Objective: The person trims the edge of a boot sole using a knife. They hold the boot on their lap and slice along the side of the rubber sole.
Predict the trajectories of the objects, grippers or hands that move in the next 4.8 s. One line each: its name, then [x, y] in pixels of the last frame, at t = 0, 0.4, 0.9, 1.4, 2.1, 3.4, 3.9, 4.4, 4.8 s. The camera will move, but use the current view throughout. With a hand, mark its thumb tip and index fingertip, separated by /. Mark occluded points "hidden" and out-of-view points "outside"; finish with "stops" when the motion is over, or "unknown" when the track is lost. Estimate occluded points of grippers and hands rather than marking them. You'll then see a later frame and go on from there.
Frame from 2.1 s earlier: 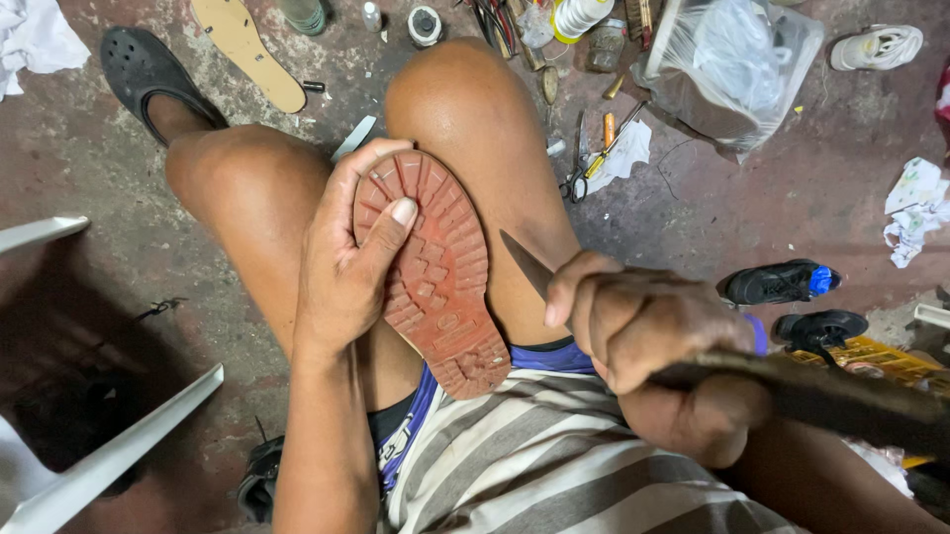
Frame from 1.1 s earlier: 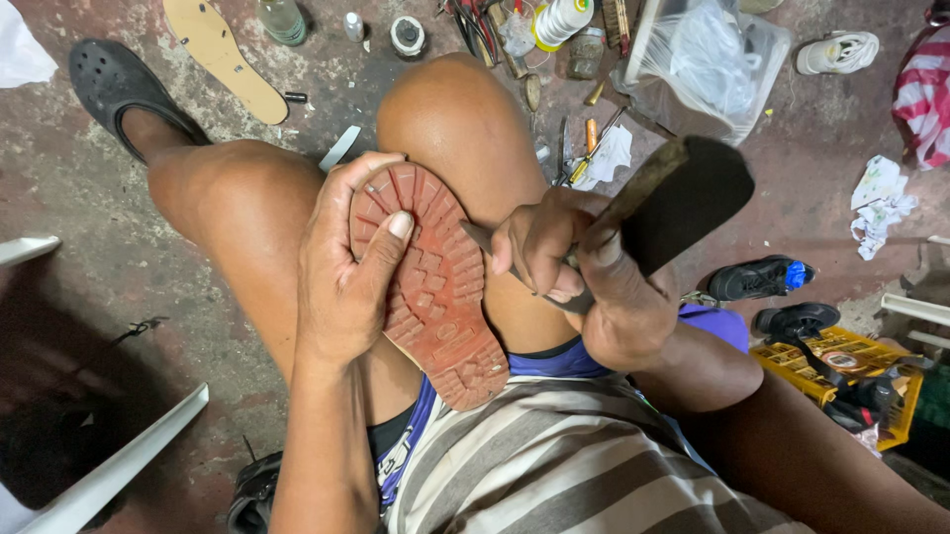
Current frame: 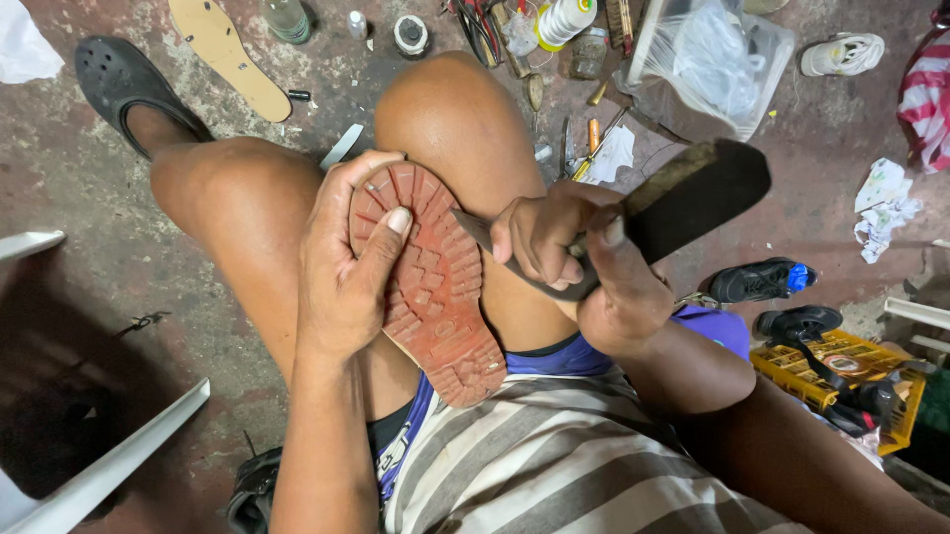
curved knife with dark handle: [626, 240] [607, 224] [602, 225] [581, 200] [626, 272] [605, 244] [599, 239] [604, 251] [597, 239]
left hand: [402, 215]/[394, 163] [407, 218]/[399, 168] [408, 218]/[397, 168] [403, 223]/[392, 170] [403, 214]/[400, 163] [385, 200]/[404, 165] [381, 202]/[402, 169] [386, 211]/[403, 175] [387, 212]/[404, 177]
right hand: [613, 223]/[562, 281] [596, 199]/[563, 275] [584, 190]/[555, 270] [574, 127]/[549, 236] [626, 282]/[567, 300] [574, 249]/[552, 284] [569, 242]/[548, 269] [575, 244]/[560, 283] [569, 218]/[555, 284]

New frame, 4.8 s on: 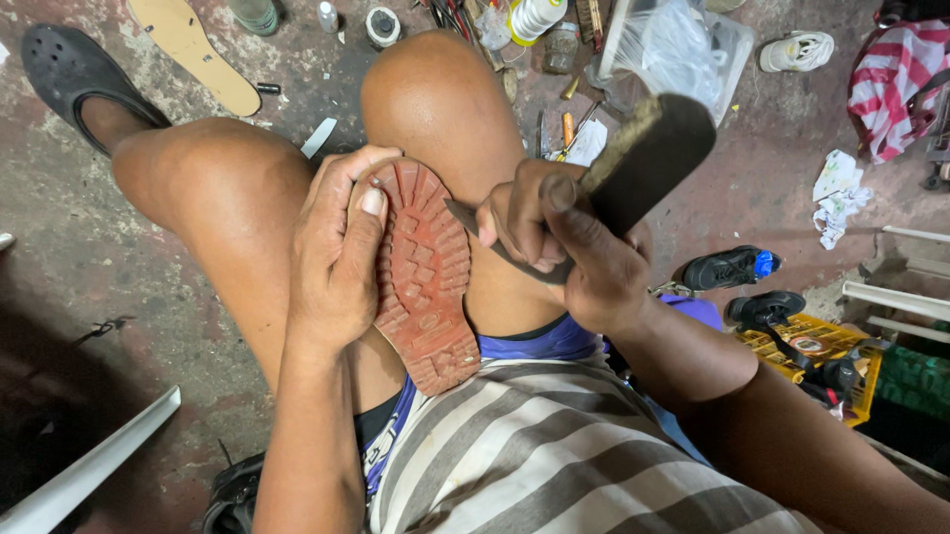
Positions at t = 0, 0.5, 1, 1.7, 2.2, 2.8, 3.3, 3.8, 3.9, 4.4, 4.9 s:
curved knife with dark handle: [591, 208] [581, 167] [621, 193] [638, 202] [627, 193] [612, 196] [595, 196] [576, 175] [565, 175] [585, 193] [609, 200]
left hand: [374, 192]/[390, 157] [373, 192]/[389, 158] [395, 214]/[375, 150] [412, 216]/[399, 172] [418, 217]/[404, 165] [420, 228]/[395, 166] stops
right hand: [564, 185]/[548, 257] [546, 136]/[546, 232] [620, 147]/[569, 228] [653, 200]/[577, 253] [629, 177]/[566, 243] [586, 193]/[558, 239] [553, 206]/[545, 245] [536, 182]/[536, 223] [527, 180]/[534, 232] [550, 184]/[539, 234] [593, 198]/[564, 252]

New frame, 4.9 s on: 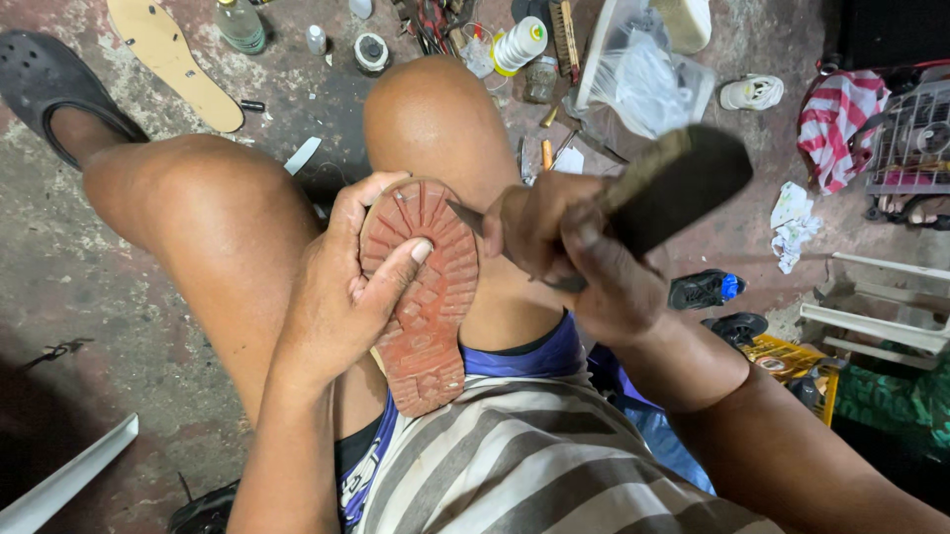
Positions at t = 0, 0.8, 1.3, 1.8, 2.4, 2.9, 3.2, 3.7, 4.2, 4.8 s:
boot with reddish-brown rubber sole: [420, 297] [417, 296] [418, 297] [419, 296] [420, 294] [417, 295] [417, 286] [418, 287] [408, 277] [410, 276]
curved knife with dark handle: [612, 225] [620, 235] [612, 215] [568, 163] [579, 194] [582, 187] [627, 205] [582, 420] [486, 382] [472, 375]
right hand: [601, 223]/[565, 273] [595, 231]/[574, 279] [580, 194]/[562, 267] [530, 137]/[529, 226] [556, 192]/[526, 252] [564, 160]/[532, 237] [616, 196]/[563, 259] [543, 444]/[530, 400] [428, 400]/[458, 366] [423, 413]/[447, 358]

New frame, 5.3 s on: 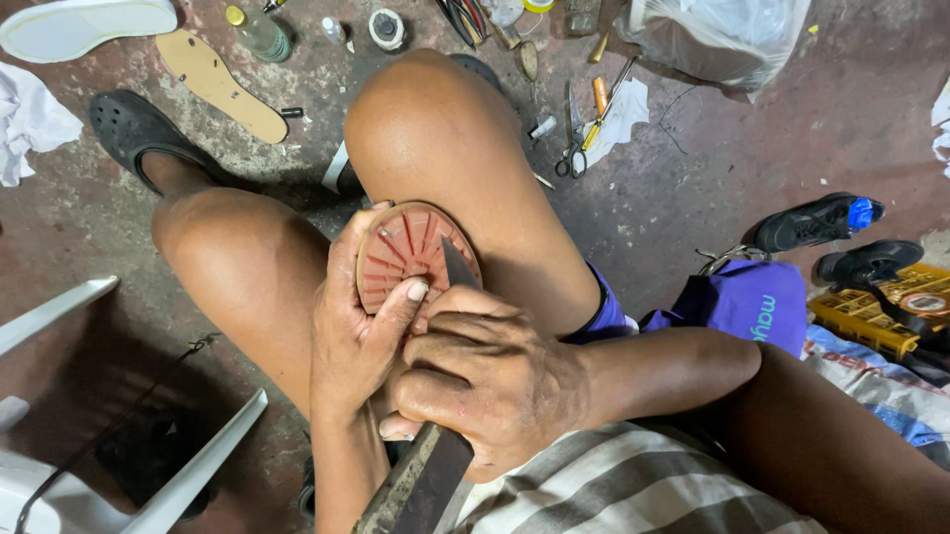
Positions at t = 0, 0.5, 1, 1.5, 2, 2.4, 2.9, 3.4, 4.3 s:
boot with reddish-brown rubber sole: [419, 301] [416, 300] [413, 295] [401, 292] [428, 309] stops
curved knife with dark handle: [448, 423] [450, 423] [444, 423] [443, 401] [579, 241] [588, 240] [597, 268] stops
right hand: [412, 447]/[420, 403] [409, 463]/[428, 409] [416, 443]/[417, 406] [395, 432]/[418, 387] [533, 249]/[531, 288] [550, 228]/[544, 281] [563, 293]/[551, 299] [535, 301]/[541, 300] [554, 301]/[549, 295]

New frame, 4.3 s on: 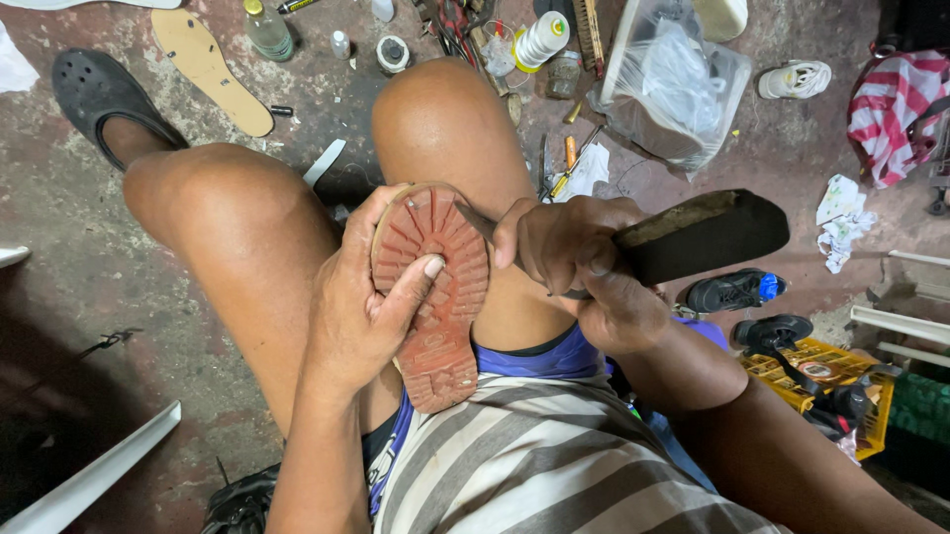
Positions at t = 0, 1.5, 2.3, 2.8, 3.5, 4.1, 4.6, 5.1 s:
curved knife with dark handle: [626, 260] [626, 244] [642, 244] [610, 268] [638, 175] [669, 191] [683, 188] [686, 196]
left hand: [432, 262]/[405, 192] [433, 257]/[395, 184] [430, 260]/[393, 187] [435, 260]/[399, 184] [429, 251]/[379, 166] [419, 226]/[412, 198] [407, 208]/[397, 192] [371, 219]/[364, 210]
right hand: [599, 275]/[573, 283] [609, 246]/[577, 272] [627, 239]/[585, 274] [571, 287]/[583, 308] [666, 112]/[610, 190] [684, 171]/[632, 223] [691, 182]/[637, 237] [696, 187]/[651, 232]

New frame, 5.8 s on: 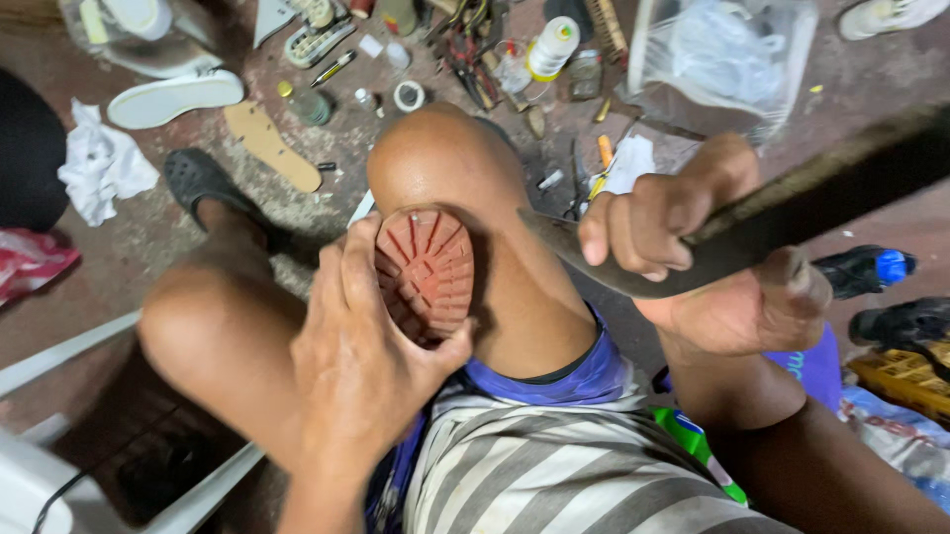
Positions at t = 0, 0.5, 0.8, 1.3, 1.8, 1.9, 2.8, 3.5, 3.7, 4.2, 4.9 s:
boot with reddish-brown rubber sole: [420, 285] [415, 267] [418, 268] [419, 265] [422, 263] [422, 265] [427, 263] stops
curved knife with dark handle: [727, 242] [673, 273] [664, 251] [645, 239] [628, 250] [626, 249] [602, 223] [627, 245] [651, 264] [629, 242] [611, 250]
left hand: [462, 329]/[367, 220] [463, 311]/[365, 184] [456, 301]/[370, 199] [457, 299]/[372, 194] [462, 300]/[375, 196] [463, 297]/[377, 197] [462, 286]/[382, 191] [459, 290]/[382, 192] [459, 295]/[380, 195] [463, 290]/[381, 191] [469, 293]/[388, 195]
right hand: [795, 265]/[694, 237] [694, 274]/[633, 298] [666, 245]/[614, 284] [632, 236]/[595, 279] [607, 256]/[574, 285] [600, 256]/[574, 286] [585, 235]/[564, 267] [671, 249]/[588, 279] [714, 276]/[612, 297] [654, 261]/[584, 288] [572, 262]/[562, 284]

